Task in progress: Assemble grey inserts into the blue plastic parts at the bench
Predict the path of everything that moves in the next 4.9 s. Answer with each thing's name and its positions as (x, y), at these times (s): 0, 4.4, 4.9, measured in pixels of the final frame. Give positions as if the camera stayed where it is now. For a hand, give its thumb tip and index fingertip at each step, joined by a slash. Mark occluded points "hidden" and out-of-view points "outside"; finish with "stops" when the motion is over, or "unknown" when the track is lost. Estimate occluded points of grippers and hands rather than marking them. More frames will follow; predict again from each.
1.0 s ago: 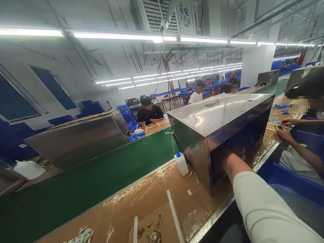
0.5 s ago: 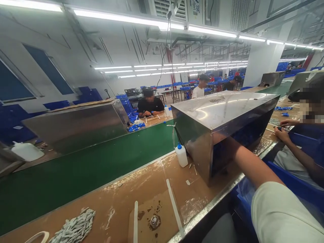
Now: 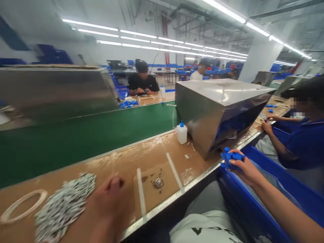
bunch of blue plastic parts: (230, 158) hidden (130, 163)

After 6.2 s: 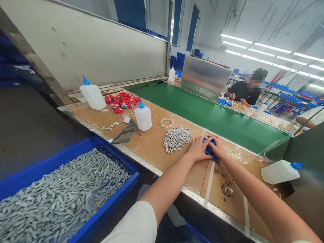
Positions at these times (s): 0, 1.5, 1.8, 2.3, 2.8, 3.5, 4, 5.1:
blue plastic part: hidden (212, 153) (218, 151) (221, 157) (224, 156) (226, 163) (224, 162) (218, 161)
grey insert: hidden (247, 166) (251, 163) (239, 179) (234, 182) (250, 162) (252, 163) (243, 164)
left hand: (212, 158)/(212, 137) (224, 159)/(222, 152) (231, 158)/(232, 155) (233, 162)/(235, 156) (231, 160)/(233, 156) (238, 166)/(238, 162) (239, 166)/(237, 162) (235, 160)/(230, 163)
right hand: (208, 142)/(206, 137) (243, 167)/(240, 165) (247, 165)/(240, 161) (240, 180)/(240, 182) (236, 186)/(236, 189) (252, 160)/(248, 167) (254, 163)/(250, 170) (239, 163)/(237, 171)

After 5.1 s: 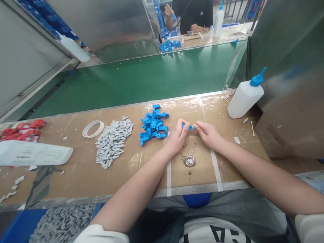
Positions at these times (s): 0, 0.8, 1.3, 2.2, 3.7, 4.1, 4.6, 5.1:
bunch of blue plastic parts: (153, 125) (150, 118) (161, 120) (146, 124) stops
handful of grey inserts: hidden hidden hidden hidden (179, 101) (217, 123) (219, 128) (226, 129)
handful of grey inserts: hidden hidden hidden hidden (94, 157) (95, 152) (55, 156) (222, 124)
blue plastic part: (188, 126) (179, 106) stops
grey insert: (194, 127) (189, 107) (186, 108) (182, 110) stops
left hand: (188, 123)/(187, 129) (155, 126)/(150, 113) (171, 133)/(158, 115) (125, 150)/(96, 137) (102, 157)/(95, 149) (101, 154)/(100, 148) (72, 151)/(73, 149) (223, 126)/(221, 121)
right hand: (192, 125)/(198, 134) (187, 107)/(192, 116) (146, 106)/(148, 106) unknown

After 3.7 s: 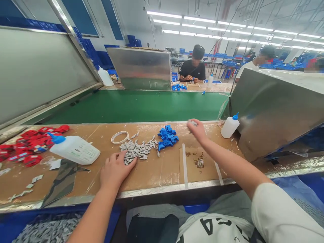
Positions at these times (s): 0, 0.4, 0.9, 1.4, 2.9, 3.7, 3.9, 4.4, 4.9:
bunch of blue plastic parts: (168, 137) (168, 137) (168, 137) (168, 137) (168, 137) (163, 136) (163, 138) (160, 144) (159, 148)
handful of grey inserts: (193, 123) (215, 140) (217, 143) (223, 144) (205, 133) stops
handful of grey inserts: (127, 158) (127, 154) (112, 150) (218, 140) hidden hidden hidden hidden hidden
left hand: (134, 158)/(126, 153) (133, 155)/(129, 153) (122, 148)/(120, 147) (219, 141)/(217, 138) (211, 144)/(207, 127) (179, 138)/(176, 134) (178, 142)/(177, 139) (173, 157)/(172, 152) (164, 162)/(167, 154)
right hand: (187, 125)/(186, 125) (213, 142)/(212, 138) (219, 139)/(218, 136) (228, 141)/(226, 137) (204, 126)/(205, 124) (192, 128)/(192, 125) (185, 128)/(183, 126) (159, 134)/(156, 136) (179, 128)/(176, 129)

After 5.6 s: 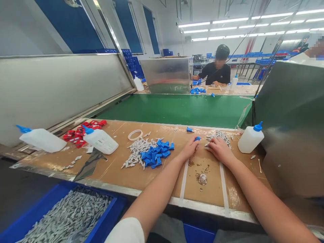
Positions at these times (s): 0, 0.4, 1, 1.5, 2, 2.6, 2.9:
blue plastic part: (197, 138) (195, 141) (197, 142) (198, 145) (200, 146) stops
grey insert: (207, 146) (203, 168) (199, 174) (203, 150) (205, 147) (203, 150) (203, 150)
left hand: (199, 141)/(199, 141) (197, 137)/(197, 142) (198, 138)/(200, 143) (200, 140)/(200, 146) (201, 142)/(200, 148) stops
right hand: (208, 148)/(208, 148) (207, 167)/(202, 168) (206, 175)/(199, 182) (207, 151)/(205, 150) (205, 148)/(204, 148) (203, 151)/(208, 157) (203, 151)/(206, 156)

